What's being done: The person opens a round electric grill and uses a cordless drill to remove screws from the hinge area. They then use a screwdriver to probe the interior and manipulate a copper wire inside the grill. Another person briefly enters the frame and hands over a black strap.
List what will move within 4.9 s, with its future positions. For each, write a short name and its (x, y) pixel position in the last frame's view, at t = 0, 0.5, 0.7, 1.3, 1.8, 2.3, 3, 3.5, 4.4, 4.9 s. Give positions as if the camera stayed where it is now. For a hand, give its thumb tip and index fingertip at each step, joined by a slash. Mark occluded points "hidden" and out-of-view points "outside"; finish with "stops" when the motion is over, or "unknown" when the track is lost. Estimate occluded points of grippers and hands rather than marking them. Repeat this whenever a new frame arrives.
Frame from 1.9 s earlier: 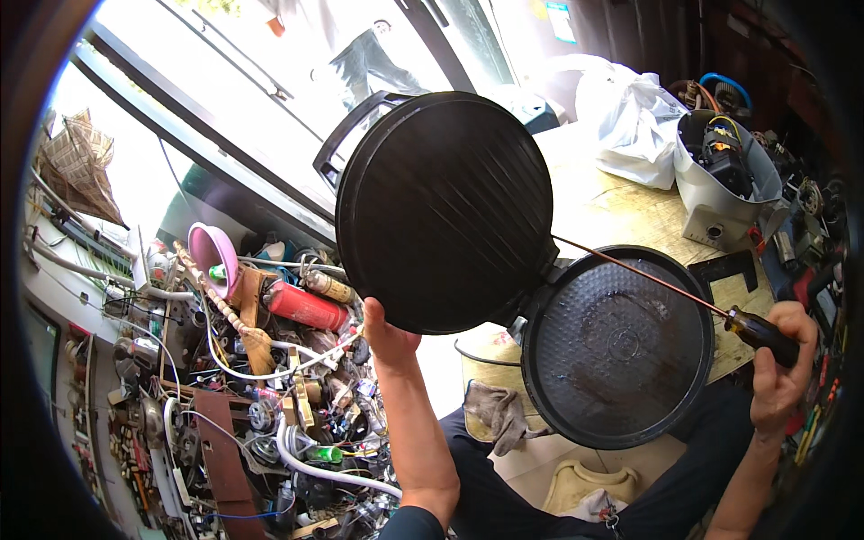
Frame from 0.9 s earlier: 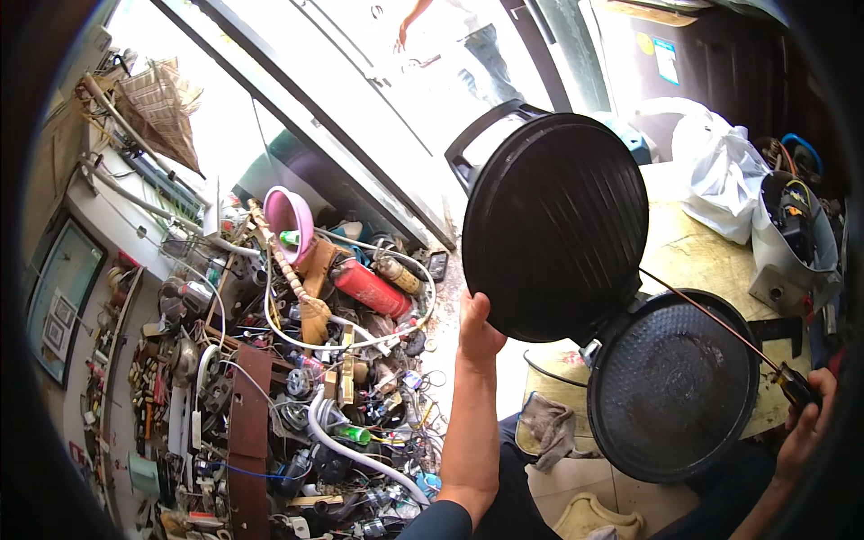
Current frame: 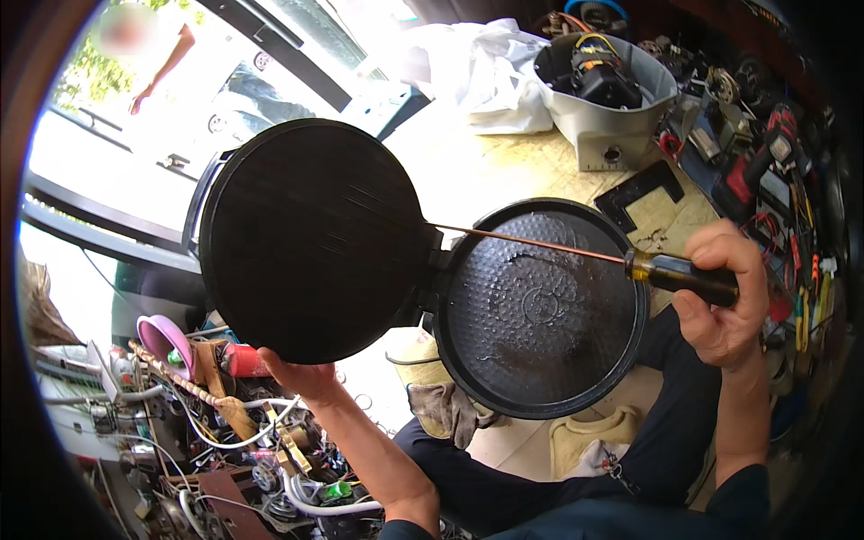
long screwdriver with black and amber handle: (607, 258) (621, 250) (618, 255) (613, 253) (625, 252) (624, 251) (623, 243) (677, 222) (661, 211) (650, 212)
left hand: (257, 354)/(263, 310) (244, 356)/(255, 313) (247, 355)/(259, 309) (246, 357)/(256, 312) (238, 354)/(248, 308) (239, 354)/(241, 310) (237, 356)/(239, 313) (238, 350)/(247, 310) (244, 354)/(253, 313) (249, 354)/(259, 312)
right hand: (671, 321)/(700, 238) (672, 320)/(699, 230) (663, 333)/(698, 236) (672, 308)/(706, 235) (674, 307)/(705, 217) (673, 308)/(701, 222) (683, 280)/(708, 248) (744, 267)/(758, 249) (703, 242)/(712, 227) (455, 204)/(450, 178)

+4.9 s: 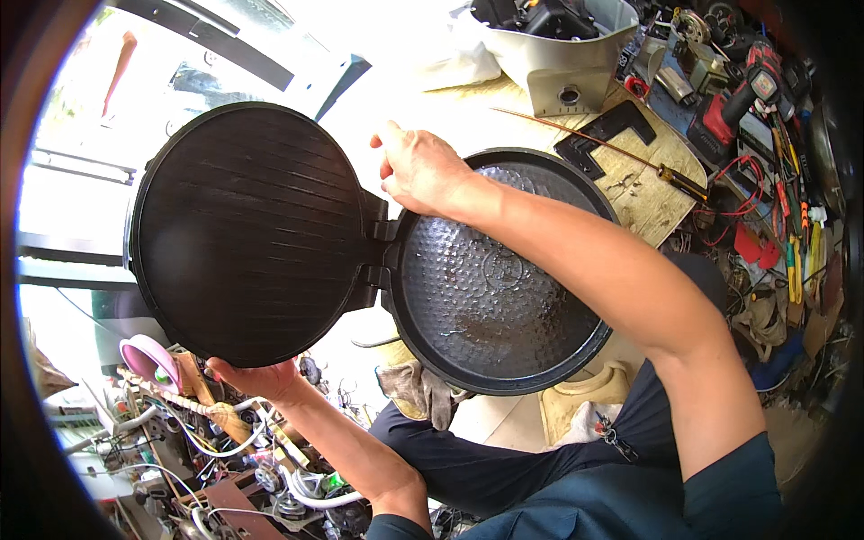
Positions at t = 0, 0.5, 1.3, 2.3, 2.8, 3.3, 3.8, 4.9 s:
round black electric grill: (374, 254) (365, 257) (364, 252) (369, 255) (368, 254) (328, 264) stops
long screwdriver with black and amber handle: (624, 154) (624, 154) (624, 154) (624, 154) (624, 154) (609, 151) hidden (130, 478)
left hand: (209, 366)/(211, 321) (217, 366)/(216, 323) (216, 365)/(218, 319) (216, 366)/(219, 324) (243, 354)/(241, 328) (227, 358)/(231, 297) (223, 355)/(229, 294) (222, 360)/(223, 308)
right hand: (392, 173)/(384, 145) (372, 191)/(360, 149) (371, 189)/(352, 151) (635, 160)/(627, 140) (669, 175)/(672, 159) (684, 184)/(691, 165) (730, 183)/(735, 154) (636, 492)/(703, 358)

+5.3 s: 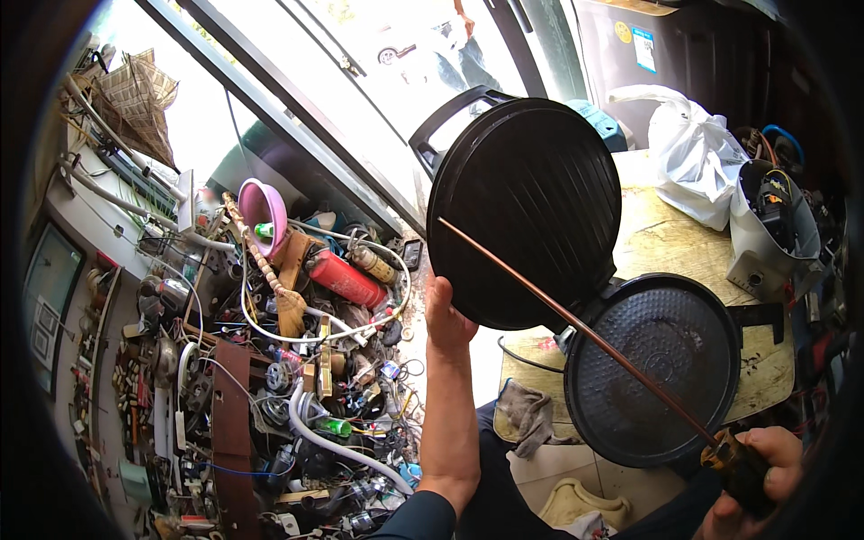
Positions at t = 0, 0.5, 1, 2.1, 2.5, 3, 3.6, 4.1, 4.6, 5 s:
round black electric grill: (574, 286) (575, 285) (577, 286) (574, 291) (564, 292) (548, 297) (546, 298) (549, 297) (547, 300) (540, 303)
long screwdriver with black and amber handle: (641, 377) (697, 375) (720, 340) (556, 491) (448, 442) (521, 344) (391, 356) (365, 362) (361, 367) (401, 385)
left hand: (431, 280)/(457, 243) (431, 280)/(458, 240) (426, 282)/(454, 242) (449, 275)/(458, 224) (454, 276)/(458, 223) (440, 242)/(450, 198) (446, 236)/(444, 194) stops
right hand: (726, 510)/(780, 461) (708, 518)/(776, 475) (719, 507)/(776, 453) unknown

